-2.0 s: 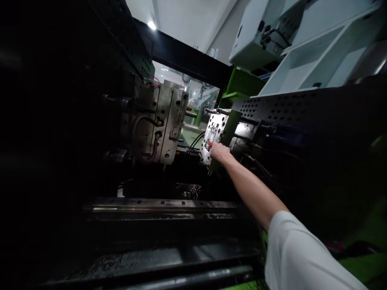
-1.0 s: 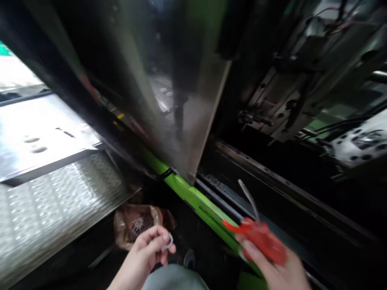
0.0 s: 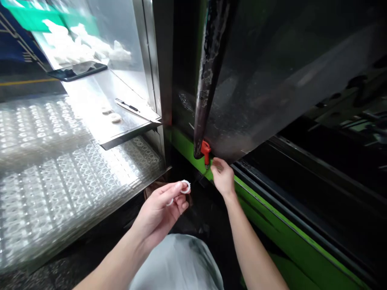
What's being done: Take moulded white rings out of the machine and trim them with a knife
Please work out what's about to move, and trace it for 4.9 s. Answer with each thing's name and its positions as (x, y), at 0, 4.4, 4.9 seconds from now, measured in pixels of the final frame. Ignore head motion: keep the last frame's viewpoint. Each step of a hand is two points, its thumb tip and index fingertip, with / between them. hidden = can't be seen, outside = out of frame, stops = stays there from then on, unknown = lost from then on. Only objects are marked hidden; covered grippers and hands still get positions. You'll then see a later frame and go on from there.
white moulded ring: (185, 187) hidden (326, 152)
right hand: (212, 167)/(212, 161) (379, 90)/outside outside

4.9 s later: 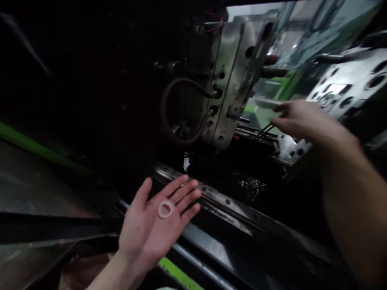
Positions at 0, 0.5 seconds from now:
white moulded ring: (165, 209) (156, 211)
left hand: (158, 182)/(183, 179) (126, 183)/(171, 174)
right hand: (271, 123)/(268, 118) (149, 220)/(156, 213)

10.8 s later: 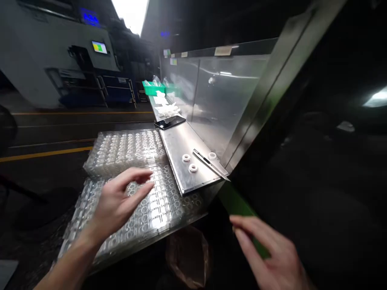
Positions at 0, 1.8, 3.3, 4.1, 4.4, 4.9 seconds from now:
white and black utility knife: (209, 164) outside outside (164, 286) (163, 288) outside
white moulded ring: (193, 168) hidden outside outside outside outside
white moulded ring: (186, 158) hidden outside (141, 289) outside outside

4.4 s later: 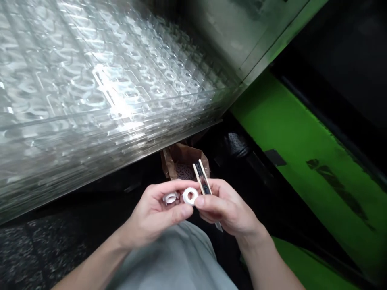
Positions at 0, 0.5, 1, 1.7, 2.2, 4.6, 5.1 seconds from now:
white and black utility knife: (205, 187) (273, 218) (300, 263) (281, 263) (288, 261) hidden hidden
white moulded ring: (190, 196) (183, 216) (183, 221) (181, 218) (184, 217) hidden hidden
white moulded ring: (171, 197) (160, 217) (159, 226) (156, 222) (160, 224) hidden hidden
left hand: (193, 211)/(199, 184) (194, 230)/(188, 206) (193, 230)/(187, 214) (187, 222)/(186, 211) (187, 223)/(190, 209) outside outside
right hand: (193, 200)/(192, 204) (279, 201)/(249, 198) (243, 244)/(233, 226) (212, 235)/(198, 232) (217, 233)/(207, 231) unknown

